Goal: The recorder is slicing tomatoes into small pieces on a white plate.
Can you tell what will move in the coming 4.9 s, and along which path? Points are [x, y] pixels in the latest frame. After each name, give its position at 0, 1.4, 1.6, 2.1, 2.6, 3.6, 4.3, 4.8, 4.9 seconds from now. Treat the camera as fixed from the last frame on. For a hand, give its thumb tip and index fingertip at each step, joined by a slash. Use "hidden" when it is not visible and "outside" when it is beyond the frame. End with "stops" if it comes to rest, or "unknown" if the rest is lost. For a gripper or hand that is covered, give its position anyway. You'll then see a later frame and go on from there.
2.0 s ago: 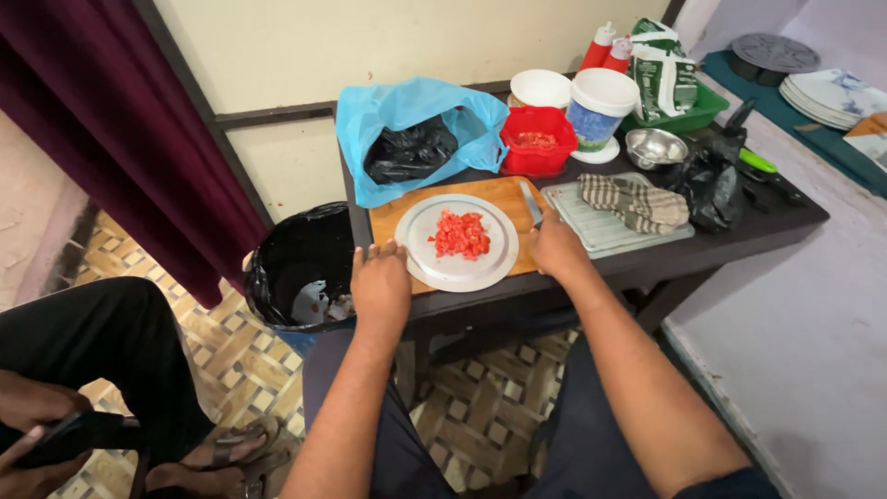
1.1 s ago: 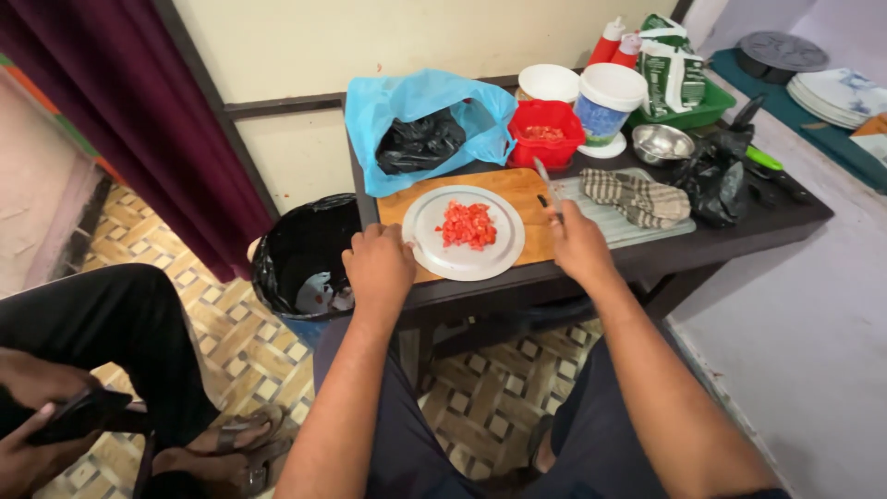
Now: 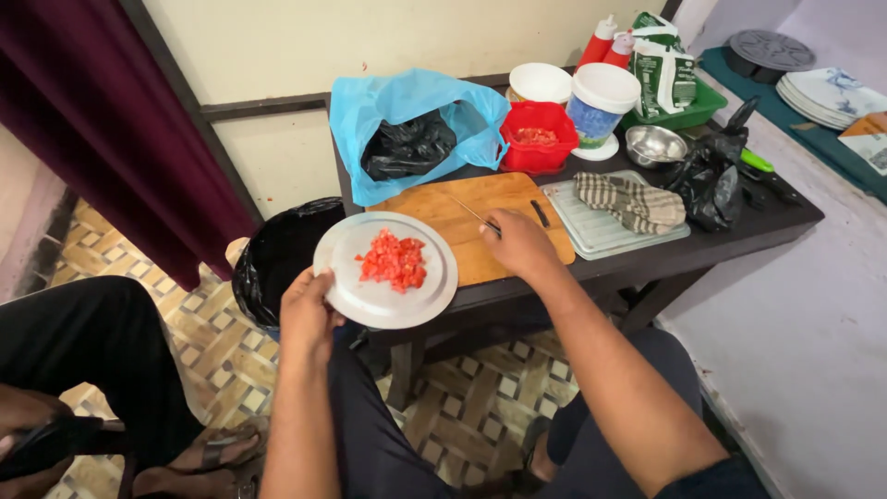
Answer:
round white plate: [385, 269] [509, 107] [501, 105] [497, 98] [491, 86] [495, 70] [467, 60] stops
black-handled knife: [486, 222] [497, 261] stops
pile of diced tomato: [392, 261] [512, 100] [509, 92] [529, 107] [529, 90] hidden [530, 126] stops
left hand: [326, 271]/[339, 267] [494, 113]/[483, 105] [494, 114]/[480, 107] [495, 116]/[479, 102] [498, 115]/[479, 96] [504, 116]/[489, 89] [489, 112]/[462, 93] [482, 111]/[456, 93] [480, 113]/[454, 95]
right hand: [481, 226]/[488, 222] [506, 88]/[498, 78] [495, 102]/[495, 78] [526, 113]/[522, 104] [513, 86]/[511, 69] [519, 110]/[507, 78] [539, 120]/[537, 110] [535, 124]/[533, 111] [544, 126]/[544, 117]

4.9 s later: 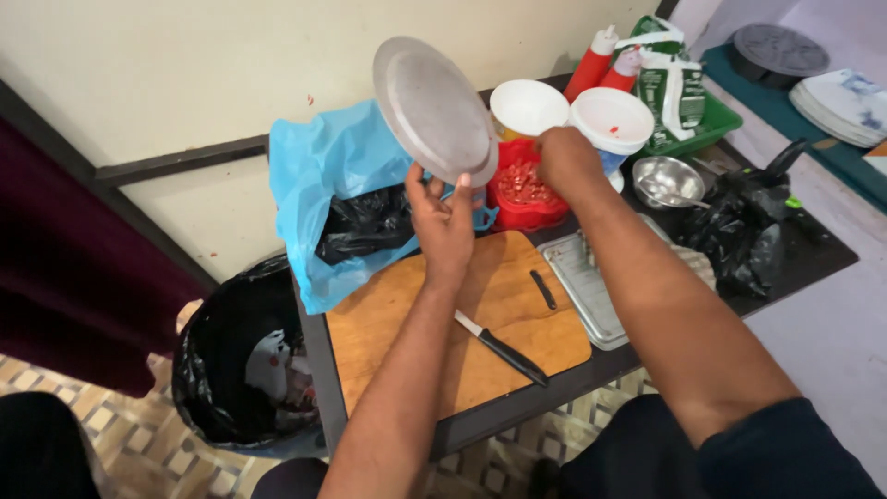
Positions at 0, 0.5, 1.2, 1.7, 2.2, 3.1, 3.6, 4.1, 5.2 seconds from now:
round white plate: [435, 112] [448, 113] [419, 295] [450, 355] [457, 326] [468, 326] stops
black-handled knife: [499, 347] [499, 347] [499, 347] [525, 289] [532, 287] [426, 247] hidden hidden hidden
blue plastic bag: [346, 173] [346, 173] [346, 173] [346, 173] [346, 173] [360, 163] [338, 170] [370, 164] [386, 175]
crumpled black plastic bag: [366, 223] [366, 223] [366, 223] [366, 223] [366, 223] [365, 207] [383, 207] [394, 201] [387, 219]
left hand: [465, 180]/[428, 155] [469, 179]/[431, 155] [402, 380]/[381, 341] [413, 431]/[407, 403] [433, 399]/[408, 365] [319, 190]/[306, 153] [345, 244]/[356, 200] [400, 232]/[365, 207] [364, 234]/[362, 234]
right hand: [541, 169]/[541, 158] [561, 145]/[550, 141] [515, 348]/[526, 336] [541, 328]/[548, 307] [542, 322]/[544, 306] [438, 271]/[433, 252] [413, 138]/[400, 125] [405, 143]/[396, 133] [405, 137]/[408, 122]

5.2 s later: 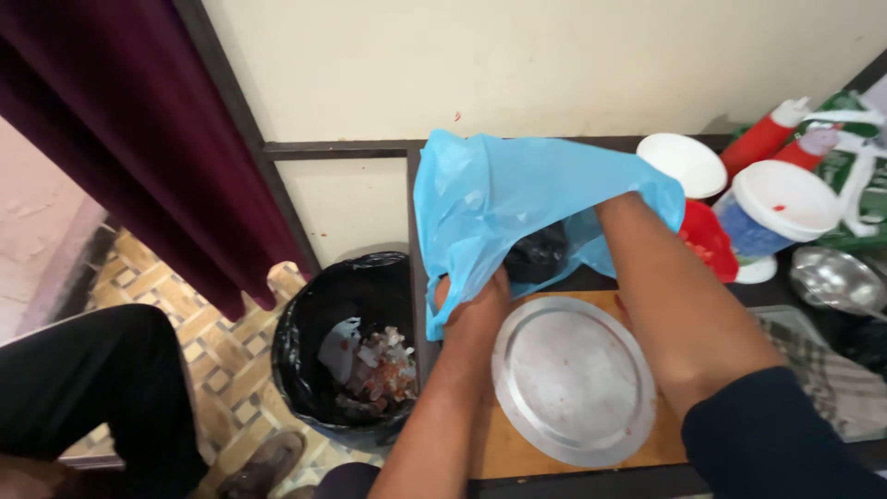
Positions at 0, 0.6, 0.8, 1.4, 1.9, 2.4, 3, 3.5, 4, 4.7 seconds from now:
red tomato: hidden hidden hidden [629, 292] [632, 355] [565, 245] [567, 208] [610, 298] [626, 365] [635, 370]
blue plastic bag: [520, 201] [528, 205] [529, 205] [536, 215] [536, 215] [540, 209] [560, 190] [577, 224] stops
crumpled black plastic bag: [536, 252] [540, 254] [543, 258] [556, 261] [569, 282] stops
left hand: [495, 258]/[490, 257] [512, 257]/[495, 241] [510, 261]/[493, 246] [554, 266]/[549, 244] [629, 363]/[635, 337] [563, 235]/[562, 218] [573, 217]/[576, 188] [606, 295]/[595, 265] [662, 365]/[646, 357] [672, 381]/[643, 351]
right hand: [537, 165]/[541, 150] [561, 181]/[558, 162] [560, 190]/[556, 168] [613, 317]/[626, 272] [639, 386]/[645, 341] [603, 226]/[603, 207] [604, 222]/[599, 211] [672, 257]/[667, 240] [705, 409]/[720, 387] [706, 411]/[715, 378]

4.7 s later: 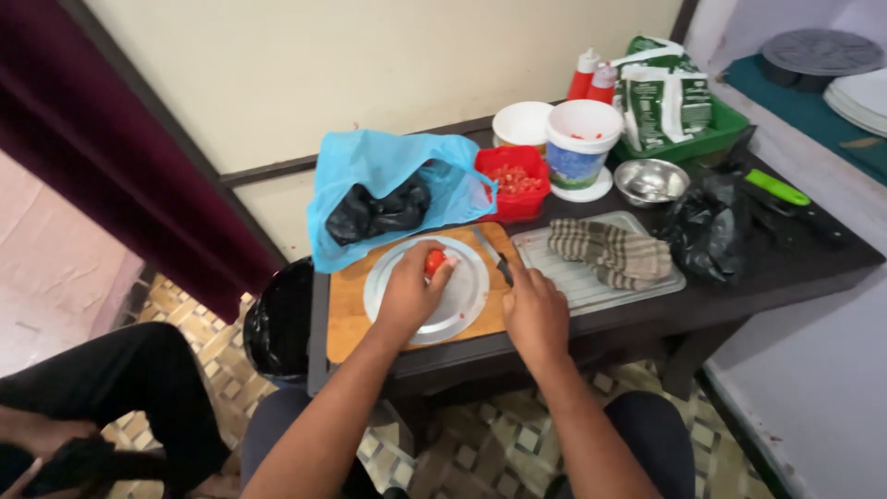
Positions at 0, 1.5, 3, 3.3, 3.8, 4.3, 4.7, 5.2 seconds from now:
black-handled knife: [500, 262] [500, 274] [518, 279] [517, 281] [515, 282] [516, 289] [512, 294] [514, 312]
crumpled black plastic bag: [378, 209] [378, 209] [404, 196] [384, 204] stops
white tub with blue label: [581, 143] [581, 143] [581, 143] [581, 143] [581, 143] [581, 143] [577, 146] [593, 160]
left hand: [458, 264]/[443, 250] [497, 213]/[502, 187] [408, 209]/[402, 198] [416, 225]/[418, 220] [497, 201]/[483, 173] [504, 226]/[502, 224] [547, 193]/[546, 168] [570, 198]/[571, 197]

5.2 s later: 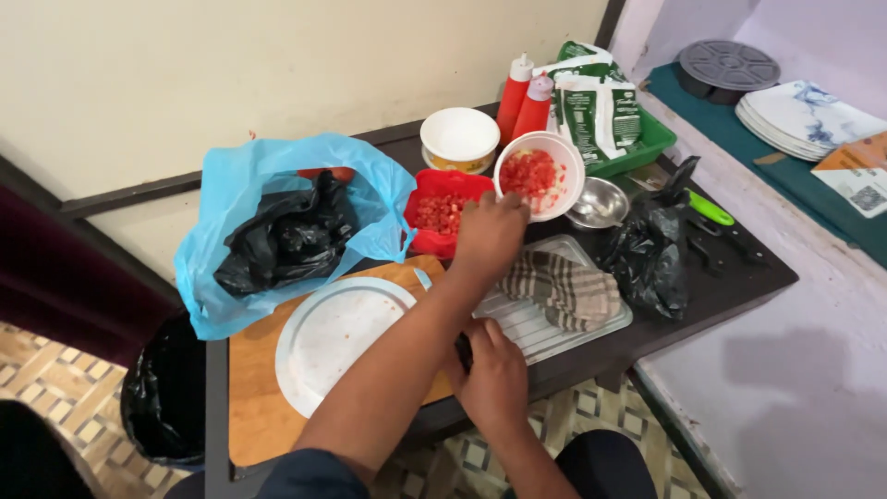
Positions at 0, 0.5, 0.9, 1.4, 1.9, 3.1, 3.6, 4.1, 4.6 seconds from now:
black-handled knife: [460, 344] [457, 330] [454, 326] [419, 389] [415, 391] [410, 380] [416, 402] [412, 316] [341, 374]
red tomato: hidden hidden [350, 347] [360, 358] [364, 351] [366, 347] [367, 346] [353, 320] [319, 348]
small tomato stem end: hidden hidden hidden hidden hidden hidden [389, 354] [405, 337] [302, 385]
left hand: [516, 223]/[517, 221] [488, 252]/[465, 213] [360, 369]/[362, 310] [369, 381]/[367, 336] [370, 368]/[371, 329] [369, 366]/[372, 329] [372, 359]/[372, 326] [353, 330]/[357, 296] [306, 384]/[290, 357]
right hand: [444, 350]/[461, 325] [449, 348]/[460, 316] [457, 344]/[465, 318] [423, 420]/[431, 375] [420, 426]/[420, 376] [408, 400]/[411, 357] [434, 448]/[433, 390] [406, 344]/[415, 327] [315, 388]/[323, 376]

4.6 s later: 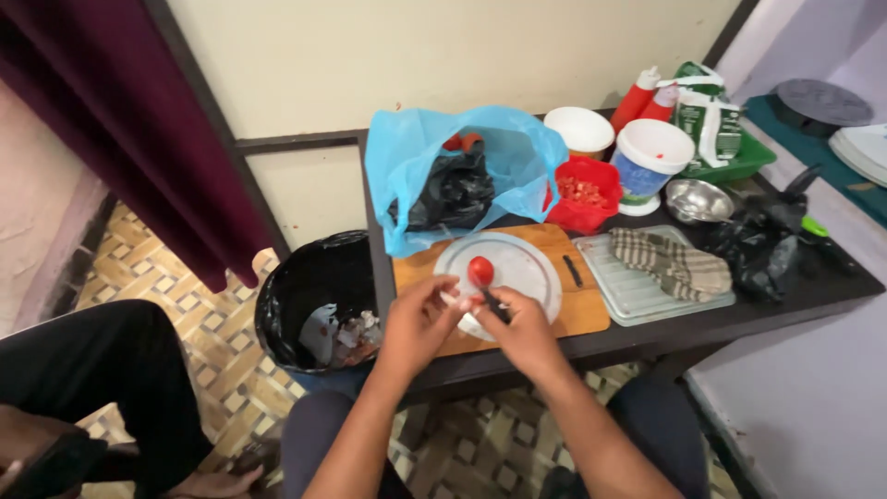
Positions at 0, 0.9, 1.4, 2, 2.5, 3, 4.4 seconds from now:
black-handled knife: [491, 301] [549, 293] [587, 354] [549, 325] [537, 320] [533, 314] [534, 337]
red tomato: [480, 270] [480, 270] [499, 285] [502, 286] [503, 282] stops
left hand: [465, 303]/[453, 280] [456, 301]/[457, 269] [505, 306]/[485, 278] [477, 295]/[496, 256] [501, 294]/[498, 269] [503, 295]/[498, 268] [503, 293]/[493, 262]
right hand: [472, 307]/[472, 302] [545, 321]/[542, 307] [592, 379]/[597, 353] [552, 353]/[559, 316] [541, 346]/[544, 313] [538, 340]/[540, 311] [546, 380]/[550, 347]

